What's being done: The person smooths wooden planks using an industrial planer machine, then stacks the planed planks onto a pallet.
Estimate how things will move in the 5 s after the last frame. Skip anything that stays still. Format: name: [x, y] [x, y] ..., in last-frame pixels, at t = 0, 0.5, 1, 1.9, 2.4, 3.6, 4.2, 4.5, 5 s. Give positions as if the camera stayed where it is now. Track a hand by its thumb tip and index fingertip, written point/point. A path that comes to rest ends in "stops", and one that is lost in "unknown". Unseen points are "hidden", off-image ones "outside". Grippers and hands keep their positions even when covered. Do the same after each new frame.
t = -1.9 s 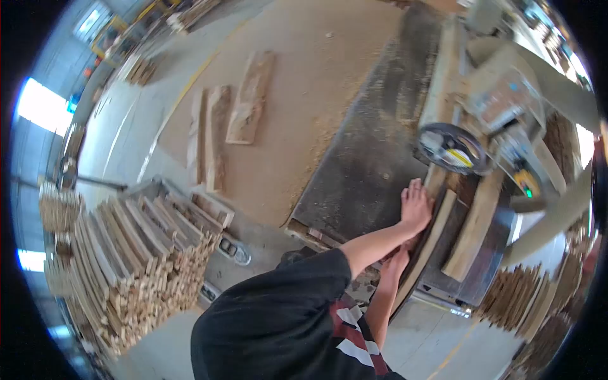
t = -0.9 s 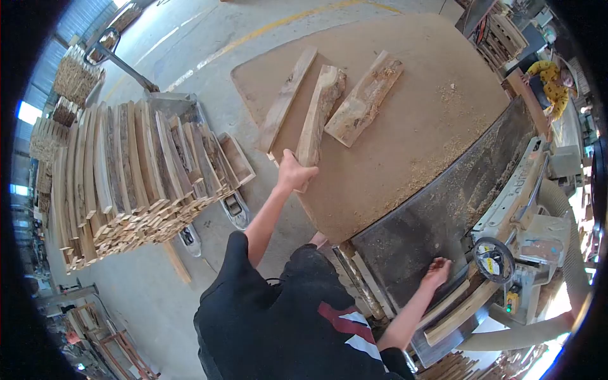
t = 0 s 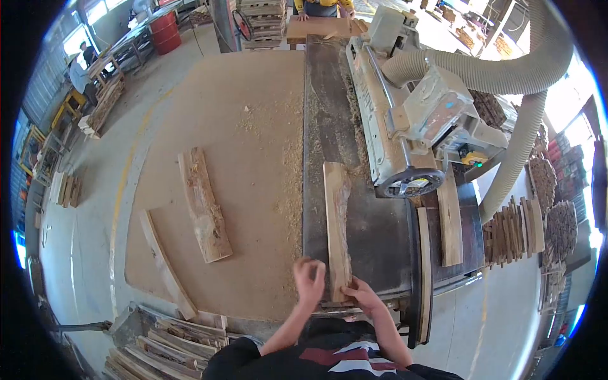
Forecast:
bark-edged plank: [337, 228] [312, 83] [312, 83] [312, 83] hidden hidden hidden hidden hidden
wide knotty plank: [204, 204] [202, 197] [234, 252] [306, 236] [343, 229] [331, 56] stops
narrow pale plank: [166, 264] [166, 264] [166, 264] [166, 264] [166, 264] [208, 262] [339, 257] [390, 264] [404, 236]
left hand: [322, 267]/[318, 265] [227, 233]/[198, 227] [261, 297]/[233, 297] [321, 288]/[314, 281] [329, 257]/[329, 260] [218, 286]/[214, 280] [346, 298]/[337, 287] [396, 305]/[395, 292] [413, 262]/[412, 248]
right hand: [342, 288]/[342, 278] [318, 146]/[309, 147] [349, 274]/[343, 273] [325, 310]/[325, 295] [356, 288]/[358, 281] [332, 250]/[329, 246] [341, 333]/[338, 321] [387, 327]/[380, 325] [410, 289]/[399, 295]

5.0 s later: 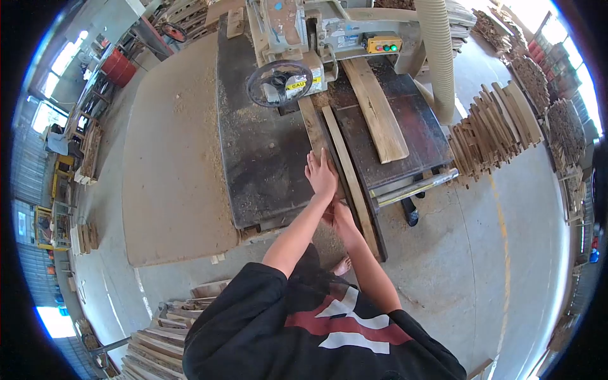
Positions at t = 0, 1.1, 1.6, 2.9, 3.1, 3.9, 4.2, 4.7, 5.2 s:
left hand: [330, 164]/[322, 148] [227, 348]/[227, 346] outside outside outside outside outside outside outside
right hand: [336, 193]/[324, 203] [275, 144]/[276, 148] outside/[170, 377] outside outside outside outside outside outside

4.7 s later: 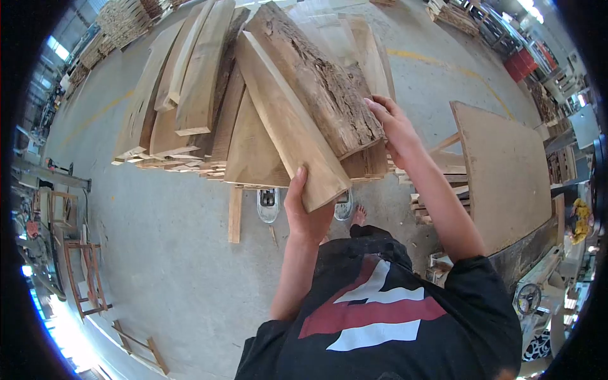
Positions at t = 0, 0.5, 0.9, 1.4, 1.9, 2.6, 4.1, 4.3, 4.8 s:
bundle of rough planks with bark: [309, 100] [319, 134] [306, 159] [309, 175] [308, 168] [470, 182] [506, 211] stops
bundle of long planks: hidden hidden hidden hidden hidden hidden [372, 86] [376, 87] [386, 126]
left hand: [295, 171]/[317, 157] [318, 228]/[340, 207] [253, 213]/[279, 195] [271, 230]/[281, 204] [289, 217]/[287, 195] [468, 196]/[460, 184] [369, 150]/[340, 162] [378, 144]/[341, 155] [376, 189]/[345, 190]
right hand: [366, 101]/[371, 99] [384, 162]/[388, 138] [386, 177]/[392, 157] [392, 181]/[404, 157] [400, 160]/[390, 153] [510, 210]/[507, 206] [393, 131]/[398, 128] [392, 131]/[399, 129] [394, 175]/[403, 164]

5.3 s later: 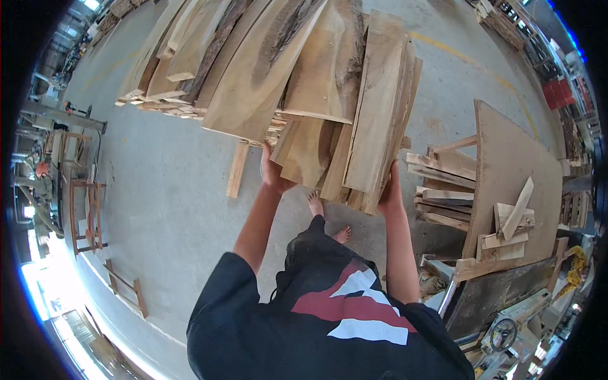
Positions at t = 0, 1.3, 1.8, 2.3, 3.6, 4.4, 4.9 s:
bundle of long planks: [356, 128] [355, 161] [386, 180] [490, 219] [506, 225] stops
narrow tan plank: hidden hidden hidden hidden [498, 294] [466, 309] [467, 311]
long pale wooden strip: [451, 351] [451, 351] [451, 351] [451, 351] [451, 351] [448, 354] [468, 326]
left hand: [264, 141]/[300, 134] [314, 146]/[345, 151] [335, 231]/[352, 227] [517, 201]/[509, 196] [521, 179]/[523, 170] [446, 320]/[450, 305] [456, 315]/[446, 309]
right hand: [397, 162]/[375, 158] [416, 159]/[391, 153] [452, 197]/[432, 190] [515, 254]/[504, 250] [484, 302]/[485, 289] [439, 359]/[435, 362] [463, 335]/[458, 336]

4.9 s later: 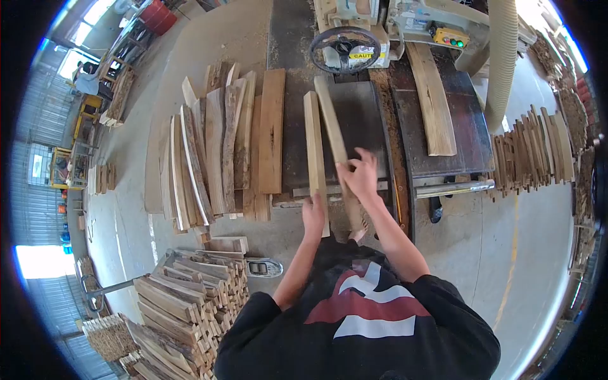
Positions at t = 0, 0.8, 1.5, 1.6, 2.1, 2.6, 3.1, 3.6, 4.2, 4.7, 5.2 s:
narrow tan plank: [315, 160] [307, 150] [313, 151] [312, 150] [316, 150] [317, 150] [329, 148] [354, 139] [370, 105] [365, 95] hidden
long pale wooden strip: [337, 147] [324, 146] [334, 149] [335, 149] [334, 150] [330, 144] [382, 162] [401, 167] [399, 175] stops
left hand: [315, 191]/[319, 198] [316, 196]/[308, 183] [319, 198]/[314, 184] [319, 199]/[315, 184] [324, 202]/[315, 183] [327, 203]/[318, 191] [328, 181]/[325, 170] [355, 166]/[350, 163] [373, 115]/[361, 107] [317, 100]/[305, 86] [274, 161]/[264, 144]
right hand: [343, 165]/[350, 166] [329, 200]/[333, 193] [339, 201]/[344, 204] [338, 201]/[340, 202] [333, 196]/[332, 196] [333, 194]/[331, 200] [389, 239]/[394, 235] [402, 231]/[417, 215] [374, 151]/[364, 160] [373, 113]/[361, 121] [364, 114]/[354, 117]

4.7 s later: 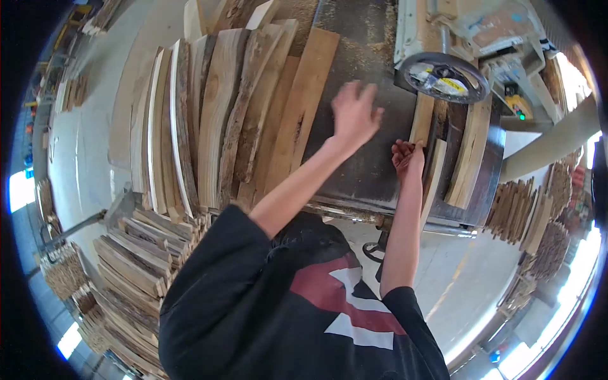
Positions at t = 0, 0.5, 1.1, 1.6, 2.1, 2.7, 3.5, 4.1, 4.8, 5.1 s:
flat reddish-brown plank: [302, 106] [309, 124] [343, 176] [384, 181] [405, 146] [415, 118] hidden hidden hidden hidden
pale white-edged plank: [180, 128] [180, 128] [180, 128] [180, 128] [180, 128] [180, 128] [180, 121] [260, 131] [373, 184] [396, 181]
left hand: [380, 111]/[373, 85] [306, 178]/[294, 144] [361, 230]/[349, 202] [395, 231]/[395, 210] [413, 185]/[413, 166] [427, 131]/[424, 110] [189, 141]/[168, 130] [253, 153]/[276, 133] [379, 198]/[379, 203] [397, 213]/[390, 194]
right hand: [421, 142]/[405, 143] [417, 147]/[402, 140] [348, 256]/[358, 237] [373, 259]/[375, 250] [392, 229]/[378, 232] [409, 173]/[392, 178] [418, 117]/[406, 120] [369, 191]/[360, 188] [362, 292]/[368, 269] [372, 252]/[368, 251]

